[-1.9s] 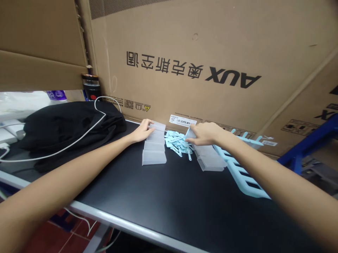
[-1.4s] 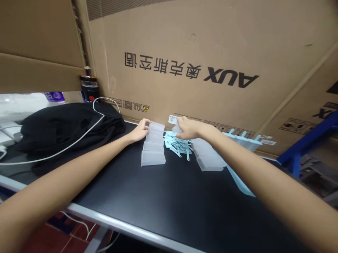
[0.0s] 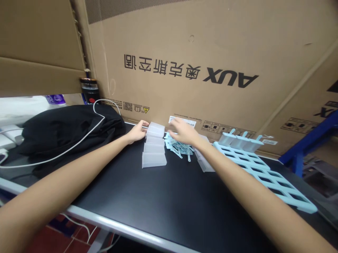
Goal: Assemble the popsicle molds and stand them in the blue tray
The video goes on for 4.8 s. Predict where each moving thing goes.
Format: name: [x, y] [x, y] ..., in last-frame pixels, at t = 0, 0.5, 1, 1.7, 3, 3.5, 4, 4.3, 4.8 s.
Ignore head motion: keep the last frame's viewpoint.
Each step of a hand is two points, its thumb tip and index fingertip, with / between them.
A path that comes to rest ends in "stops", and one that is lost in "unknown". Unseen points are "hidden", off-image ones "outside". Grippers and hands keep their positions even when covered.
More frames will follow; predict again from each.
clear popsicle mold: [252, 147] hidden hidden [204, 129] [153, 137] [156, 136] stops
clear popsicle mold: [239, 143] [239, 143] [239, 143] [239, 143] [239, 143] [239, 143] [239, 143] [242, 142] [249, 138]
left hand: [148, 134]/[149, 125] [151, 135]/[150, 126] [149, 134]/[150, 127] [148, 132]/[150, 127] [149, 131]/[150, 127] [148, 130]/[149, 126] [147, 124]/[147, 124] stops

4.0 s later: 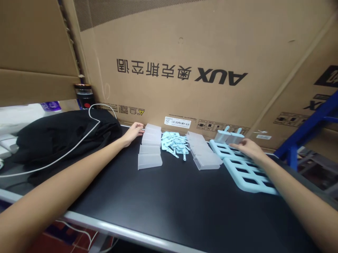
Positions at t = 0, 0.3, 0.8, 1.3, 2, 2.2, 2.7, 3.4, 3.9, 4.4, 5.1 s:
clear popsicle mold: [235, 139] [235, 139] [242, 135] [207, 128] [187, 125] [185, 126] [187, 128] [148, 145] stops
clear popsicle mold: [222, 137] [222, 137] [222, 137] [222, 137] [222, 137] [222, 137] [222, 137] [222, 137] [222, 137] [222, 137] [198, 130]
left hand: [143, 126]/[143, 127] [144, 126]/[143, 127] [144, 126]/[144, 127] [144, 126]/[144, 127] [145, 127]/[144, 127] [145, 128]/[145, 127] [145, 129]/[145, 128] [145, 128]/[145, 128] [145, 127]/[145, 127] [145, 126]/[144, 127] [140, 123]/[140, 119]
right hand: [228, 143]/[236, 146] [227, 142]/[236, 148] [232, 136]/[240, 141] [209, 136]/[209, 126] [186, 130]/[189, 120] [180, 132]/[188, 122] [181, 135]/[192, 125] [145, 153]/[148, 141] [170, 128]/[172, 120] [215, 138]/[221, 138] [191, 132]/[198, 128]

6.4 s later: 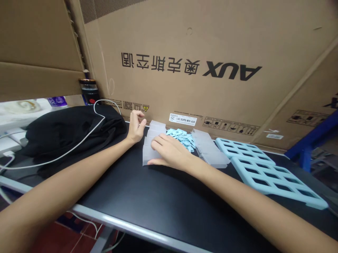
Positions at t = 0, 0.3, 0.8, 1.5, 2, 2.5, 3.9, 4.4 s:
clear popsicle mold: [150, 154] [154, 154] [154, 154] [169, 153] hidden hidden hidden hidden
stack of clear popsicle molds: [150, 144] [150, 144] [150, 144] [169, 146] [176, 142] [170, 136] [161, 139] [163, 137]
stack of clear popsicle molds: [209, 149] [209, 149] [209, 149] [209, 150] [207, 149] [199, 151] [206, 145] hidden
pile of blue sticks and lids: [182, 138] [182, 138] [182, 138] [187, 142] [191, 137] [189, 145] [191, 140] [191, 140]
left hand: [145, 120]/[144, 117] [146, 120]/[144, 116] [151, 124]/[156, 115] [169, 168]/[173, 134] [182, 155]/[183, 127] [175, 169]/[185, 154] [149, 126]/[147, 122] [174, 172]/[176, 162]
right hand: [148, 164]/[154, 151] [175, 155]/[176, 143] [220, 162]/[225, 134] [204, 167]/[204, 138] [195, 165]/[194, 138] [185, 134]/[184, 131] [193, 162]/[193, 158] [191, 151]/[180, 145]

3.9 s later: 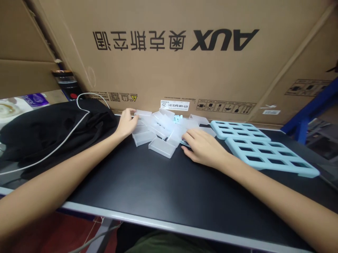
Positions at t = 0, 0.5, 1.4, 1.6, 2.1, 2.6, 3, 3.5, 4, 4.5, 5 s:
clear popsicle mold: [162, 148] [166, 149] [178, 172] [178, 171] [177, 174] [173, 150] [168, 158] [172, 162] [169, 168] stops
blue slotted mold lid: hidden hidden hidden hidden [178, 120] [188, 143] [172, 158] [177, 162] [175, 168] stops
left hand: [139, 115]/[137, 112] [166, 159]/[168, 148] [174, 172]/[176, 165] [174, 174]/[185, 167] [179, 201]/[193, 172] [183, 171]/[176, 128] [179, 171]/[186, 153] [180, 171]/[186, 160] [178, 172]/[185, 163] [176, 176]/[187, 167] [175, 180]/[186, 170]
right hand: [185, 147]/[186, 143] [184, 137]/[172, 132] [189, 134]/[187, 137] [183, 133]/[182, 138] [183, 125]/[183, 125] [189, 141]/[189, 130] [179, 158]/[181, 168] unknown

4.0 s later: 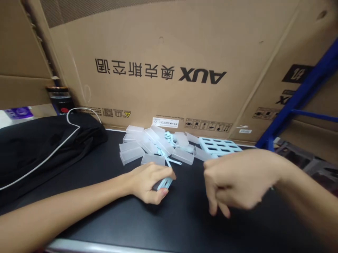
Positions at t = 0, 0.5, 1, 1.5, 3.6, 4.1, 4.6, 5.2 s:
clear popsicle mold: [160, 184] [160, 183] [160, 186] [159, 186] hidden [211, 132] stops
blue slotted mold lid: [165, 184] [167, 184] [166, 186] [166, 186] hidden [215, 125] [216, 125] [213, 129]
left hand: [168, 188]/[175, 179] [165, 193]/[176, 182] [165, 196]/[175, 185] [165, 196]/[175, 184] [171, 191]/[183, 163] [172, 182]/[176, 179] stops

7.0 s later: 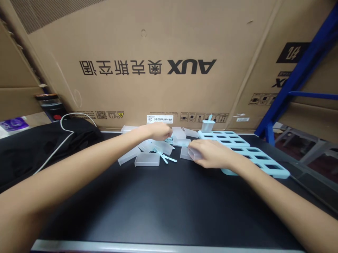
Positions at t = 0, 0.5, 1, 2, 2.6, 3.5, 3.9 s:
clear popsicle mold: [195, 153] [196, 154] [195, 148] [172, 171] [172, 171] [163, 192] [159, 203]
blue slotted mold lid: hidden hidden [171, 164] hidden [164, 158] [166, 188] [166, 203]
left hand: [167, 137]/[170, 139] [163, 141]/[166, 140] [172, 170]/[163, 167] unknown
right hand: [198, 157]/[196, 155] [200, 157]/[196, 155] [190, 158]/[192, 147] [168, 176]/[163, 154] [170, 175]/[166, 153] [172, 166]/[166, 158] [173, 161]/[175, 161]

